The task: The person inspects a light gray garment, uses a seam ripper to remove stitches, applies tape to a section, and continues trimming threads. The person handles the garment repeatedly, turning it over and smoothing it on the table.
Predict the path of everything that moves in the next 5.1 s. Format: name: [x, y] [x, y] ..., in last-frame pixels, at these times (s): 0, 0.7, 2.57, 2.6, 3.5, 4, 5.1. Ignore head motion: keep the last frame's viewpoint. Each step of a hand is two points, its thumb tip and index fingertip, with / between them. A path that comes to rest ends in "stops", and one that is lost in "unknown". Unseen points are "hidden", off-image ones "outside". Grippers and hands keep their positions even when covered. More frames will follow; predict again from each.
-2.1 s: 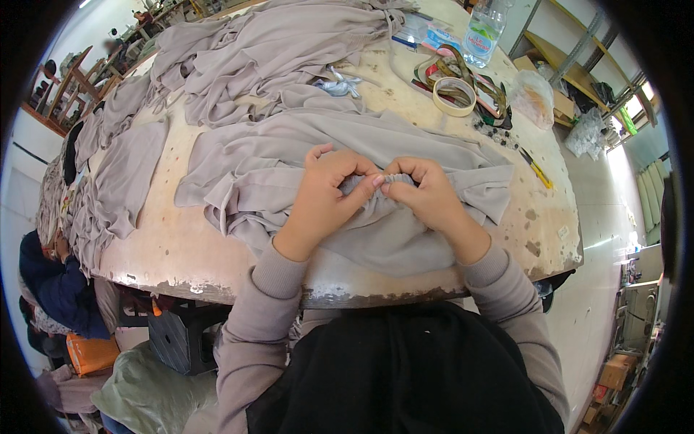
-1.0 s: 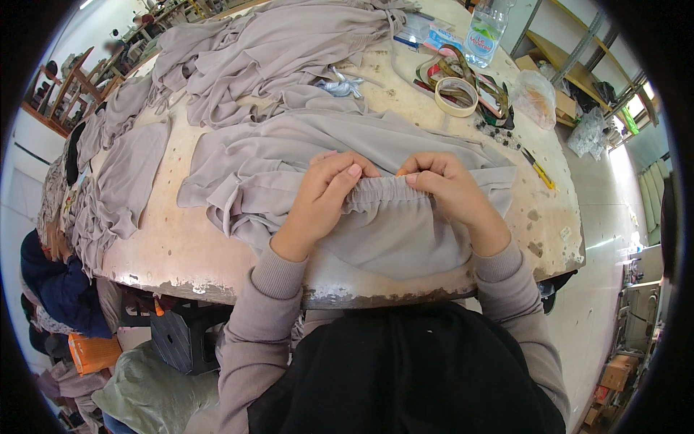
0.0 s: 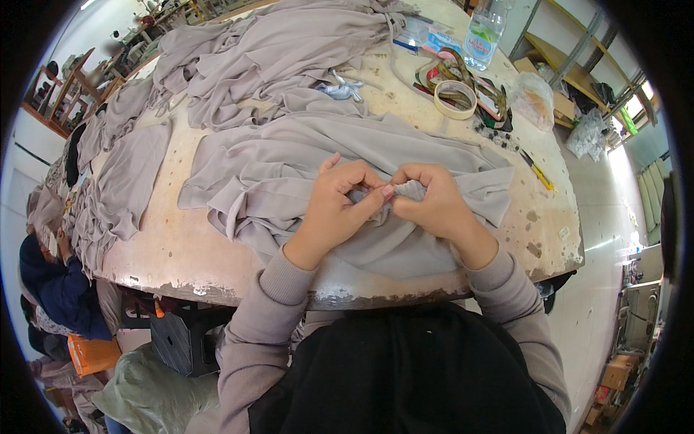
light gray garment: [352, 195] [369, 186] [398, 194] [403, 193] [354, 185] [392, 180] [341, 183]
left hand: [389, 194]/[378, 197] [375, 214]/[368, 203] [252, 89]/[244, 60] [296, 111]/[285, 64] [218, 163]/[221, 148] [277, 187]/[273, 177] [211, 196]/[203, 175]
right hand: [393, 204]/[393, 195] [413, 233]/[421, 211] [508, 144]/[504, 125] [492, 142]/[488, 124] [473, 145]/[472, 137] [520, 142]/[507, 137] [541, 140]/[537, 132]

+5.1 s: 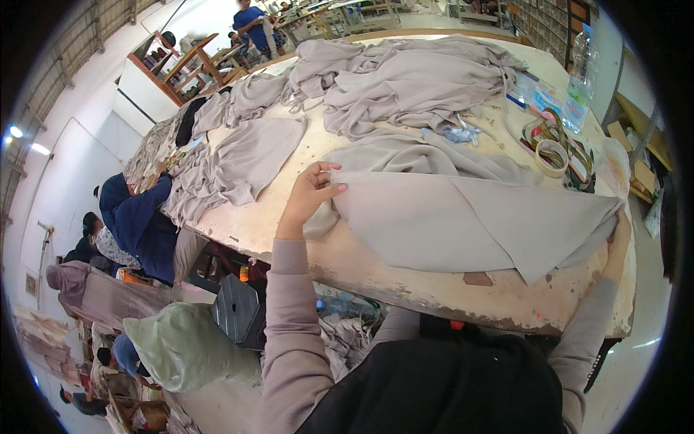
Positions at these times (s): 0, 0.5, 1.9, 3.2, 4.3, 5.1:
light gray garment: [450, 212] [473, 212] [484, 222] [484, 223] [478, 218] [487, 226]
left hand: [343, 190]/[340, 171] [483, 211]/[479, 198] [378, 168]/[374, 152] [408, 185]/[413, 182] [442, 166]/[441, 162] [488, 225]/[492, 210]
right hand: [617, 208]/[615, 200] [517, 190]/[515, 183] [620, 199]/[616, 198] [631, 214]/[629, 214] [504, 221]/[506, 223] [507, 207]/[508, 205]

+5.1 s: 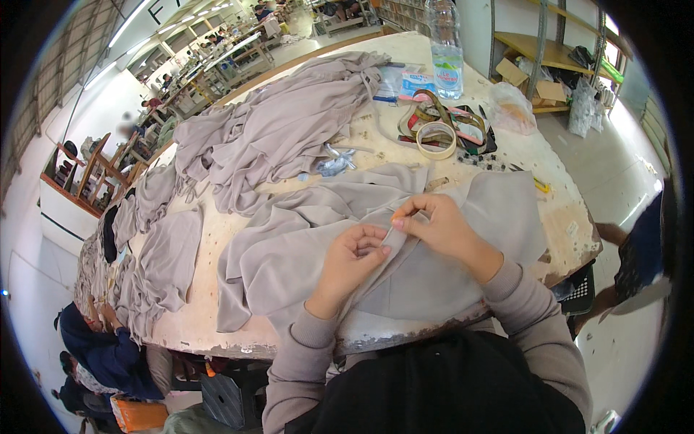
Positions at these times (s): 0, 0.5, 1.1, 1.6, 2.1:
left hand: [386, 248]/[384, 232] [369, 253]/[375, 248] [372, 256]/[374, 246] [349, 245]/[349, 237] [365, 248]/[362, 243]
right hand: [397, 223]/[399, 218] [464, 147]/[462, 145] [416, 206]/[422, 211] [503, 132]/[493, 140] [406, 208]/[408, 195]

